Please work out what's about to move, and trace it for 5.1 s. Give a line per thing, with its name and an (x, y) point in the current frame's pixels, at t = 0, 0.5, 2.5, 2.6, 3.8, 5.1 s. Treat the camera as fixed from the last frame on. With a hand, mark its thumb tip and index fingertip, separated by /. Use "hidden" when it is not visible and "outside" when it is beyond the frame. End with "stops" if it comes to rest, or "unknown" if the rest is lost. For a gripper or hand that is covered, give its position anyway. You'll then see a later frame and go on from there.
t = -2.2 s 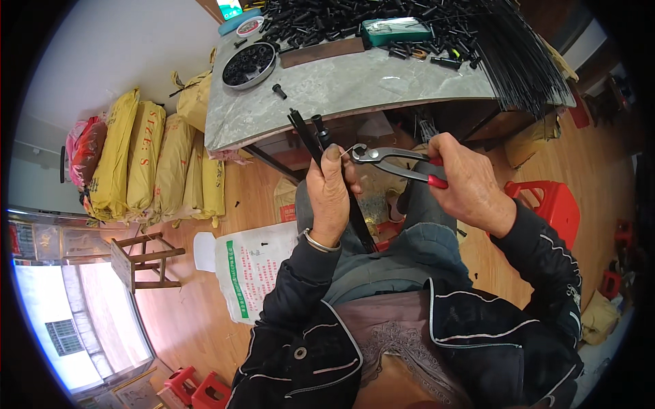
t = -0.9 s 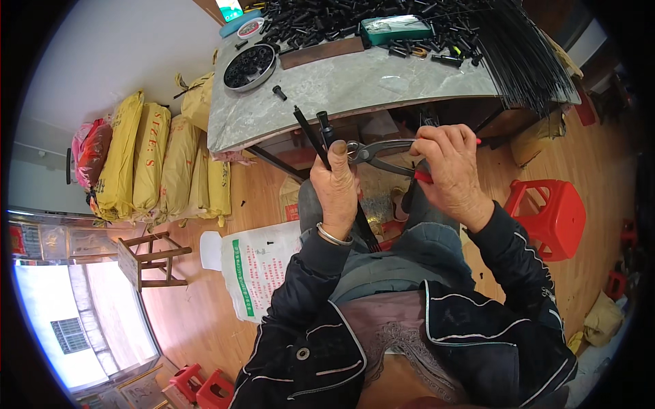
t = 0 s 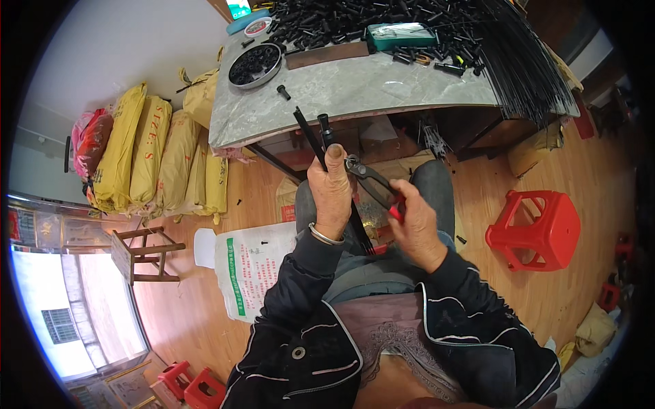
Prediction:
red-handled pincers: (388, 196) (408, 219) (405, 190) (404, 184) (392, 202) (285, 44)
black umbrella rib assembly: (340, 186) (350, 196) (335, 192) (333, 192) (339, 181) (315, 168)
left hand: (328, 145)/(344, 161) (355, 151)/(372, 162) (331, 155)/(351, 164) (328, 154)/(349, 163) (327, 139)/(353, 159) (297, 127)/(323, 137)
right hand: (391, 212)/(395, 185) (413, 254)/(407, 244) (419, 223)/(425, 217) (418, 215)/(424, 204) (385, 217)/(396, 234) (289, 47)/(292, 42)

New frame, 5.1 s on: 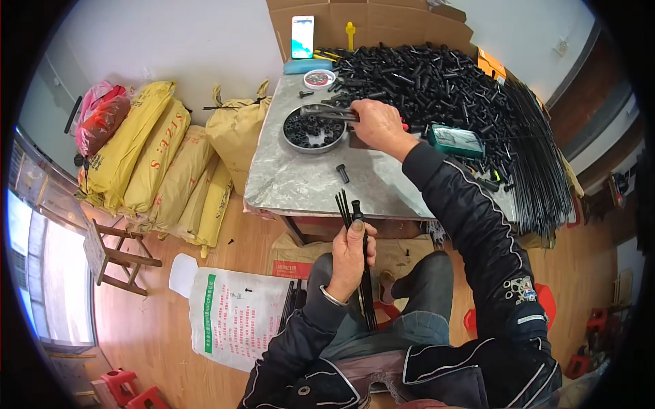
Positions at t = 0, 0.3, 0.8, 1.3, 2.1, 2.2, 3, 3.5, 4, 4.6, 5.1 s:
red-handled pincers: (350, 117) (330, 89) (316, 89) (325, 83) (484, 216) (485, 211) (494, 206) (482, 182) (488, 171) (483, 214) (435, 247)
black umbrella rib assembly: (360, 264) (344, 247) (343, 235) (344, 242) (394, 281) (396, 286) (400, 287) (403, 288) (413, 289) (409, 288) (391, 289)
small white and red dish of metal bits: (319, 79) (319, 79) (315, 79) (321, 71) (484, 197) (486, 191) stops
left hand: (355, 221)/(371, 233) (333, 194)/(349, 207) (330, 194)/(345, 210) (328, 193)/(342, 209) (396, 243)/(398, 249) (402, 253)/(401, 257) unknown
right hand: (354, 121)/(356, 117) (330, 92)/(333, 90) (319, 89)/(318, 88) (330, 88)/(326, 84) (486, 219)/(486, 213) (488, 213)/(488, 207) (497, 207)/(495, 196) (483, 185)/(485, 182) (487, 176)/(490, 170) (475, 208)/(468, 216) (415, 247)/(408, 263)

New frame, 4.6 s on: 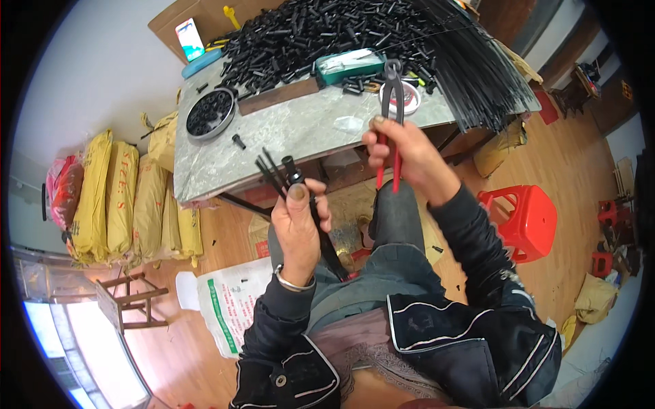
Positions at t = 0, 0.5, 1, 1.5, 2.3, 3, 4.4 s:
red-handled pincers: (390, 121) (331, 174) (319, 182) (323, 184) (315, 192) (358, 240) (385, 227)
black umbrella rib assembly: (312, 223) (301, 229) (295, 230) (297, 230) (297, 228) (303, 225) (312, 225)
left hand: (292, 186)/(319, 189) (275, 192)/(300, 186) (275, 191)/(298, 187) (280, 188)/(300, 186) (268, 185)/(302, 187) (278, 179)/(319, 195) (289, 180)/(328, 201)
right hand: (377, 118)/(374, 129) (308, 179)/(311, 198) (299, 188)/(294, 195) (301, 187)/(301, 194) (299, 195)/(296, 190) (356, 252)/(345, 247) (374, 245)/(371, 240)

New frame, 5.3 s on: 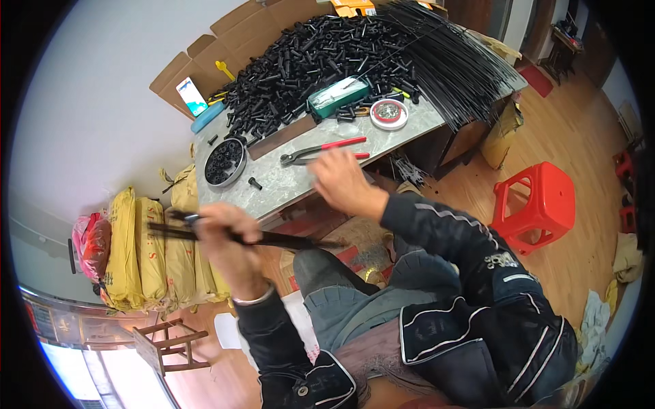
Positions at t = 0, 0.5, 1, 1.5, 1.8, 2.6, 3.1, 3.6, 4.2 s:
black umbrella rib assembly: (251, 237) (411, 216) (369, 240) (355, 253) (358, 259) (339, 246) (337, 240) (342, 237) (335, 239)
left hand: (201, 217)/(230, 225) (313, 240)/(346, 243) (367, 224)/(366, 213) (341, 230)/(339, 233) (342, 234)/(343, 246) (255, 186)/(259, 185) (230, 165)/(228, 160) (228, 157)/(223, 158) (291, 196)/(306, 192)
right hand: (320, 189)/(319, 175) (439, 191)/(425, 198) (361, 241)/(367, 231) (347, 247)/(353, 239) (354, 251)/(358, 245) (330, 235)/(328, 231) (328, 233)/(324, 229) (329, 231)/(325, 228) (319, 225)/(320, 225)

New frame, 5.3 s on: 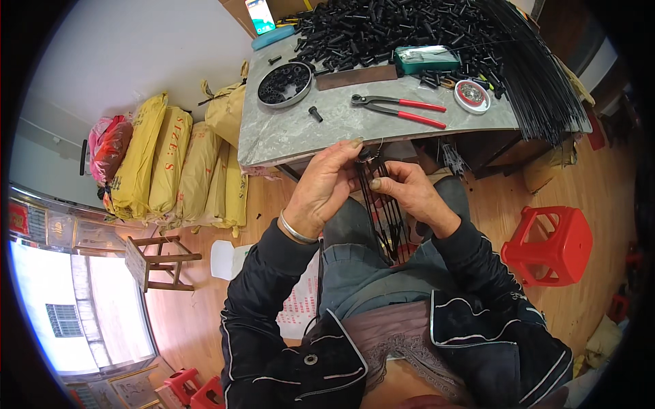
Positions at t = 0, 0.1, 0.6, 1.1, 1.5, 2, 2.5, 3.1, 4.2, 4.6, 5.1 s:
black umbrella rib assembly: (383, 204) (383, 204) (385, 205) (384, 204) (382, 203) (383, 203) (383, 203) (390, 216) (387, 216) (374, 211) (382, 211)
black plastic notched cap: (365, 152) (366, 152) (369, 152) (363, 155) (360, 155) (364, 151) (361, 150) (368, 174) (359, 155) (343, 158) (348, 159)
left hand: (354, 145)/(363, 145) (354, 144)/(364, 144) (359, 146)/(372, 143) (354, 150)/(368, 144) (349, 148)/(363, 145) (356, 142)/(370, 145) (369, 160)/(369, 142) (372, 184)/(373, 158) (374, 157)/(362, 138) (361, 159)/(352, 150) (366, 164)/(361, 154)
right hand: (373, 184)/(368, 183) (373, 184)/(369, 183) (374, 182)/(373, 184) (372, 183)/(372, 186) (370, 181)/(370, 185) (369, 180)/(371, 183) (378, 172)/(377, 175) (380, 186)/(386, 194) (371, 179)/(377, 183) (358, 185)/(369, 187) (371, 179)/(377, 181)

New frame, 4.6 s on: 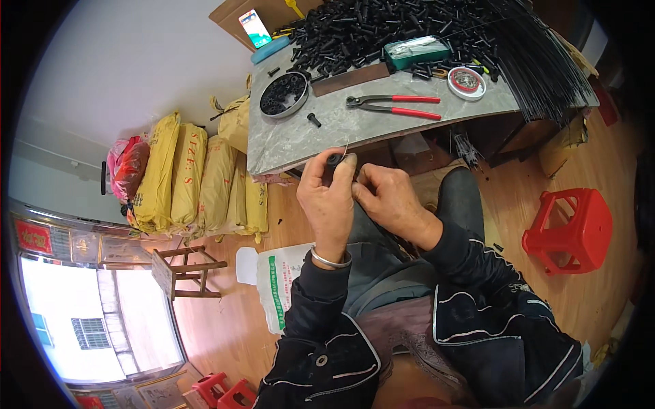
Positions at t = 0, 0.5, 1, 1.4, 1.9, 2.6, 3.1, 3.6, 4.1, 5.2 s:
red-handled pincers: (393, 104) (393, 104) (393, 104) (393, 104) (393, 104) (393, 104) (389, 105) (410, 97) (399, 159) (404, 204)
black umbrella rib assembly: (370, 208) (376, 207) (371, 213) (369, 214) (367, 217) (355, 224) (350, 227) (342, 226) (347, 227) (345, 233)
black plastic notched cap: (335, 161) (338, 161) (334, 169) (336, 172) (335, 178) (320, 185) (311, 194) (317, 191) (326, 185) hidden
left hand: (351, 159)/(344, 152) (355, 164)/(350, 155) (356, 177)/(352, 167) (359, 182)/(355, 167) (356, 190)/(360, 185) (291, 180)/(334, 182) (284, 184)/(325, 200) (287, 183)/(337, 190) (298, 176)/(342, 182) (308, 176)/(352, 190)
right hand: (353, 184)/(365, 186) (364, 178)/(372, 179) (363, 188)/(374, 196) (364, 190)/(371, 196) (363, 198)/(373, 204) (339, 189)/(334, 171) (383, 123)/(387, 109) (398, 120)/(403, 113) (419, 161)/(401, 150) (409, 210)/(404, 203)

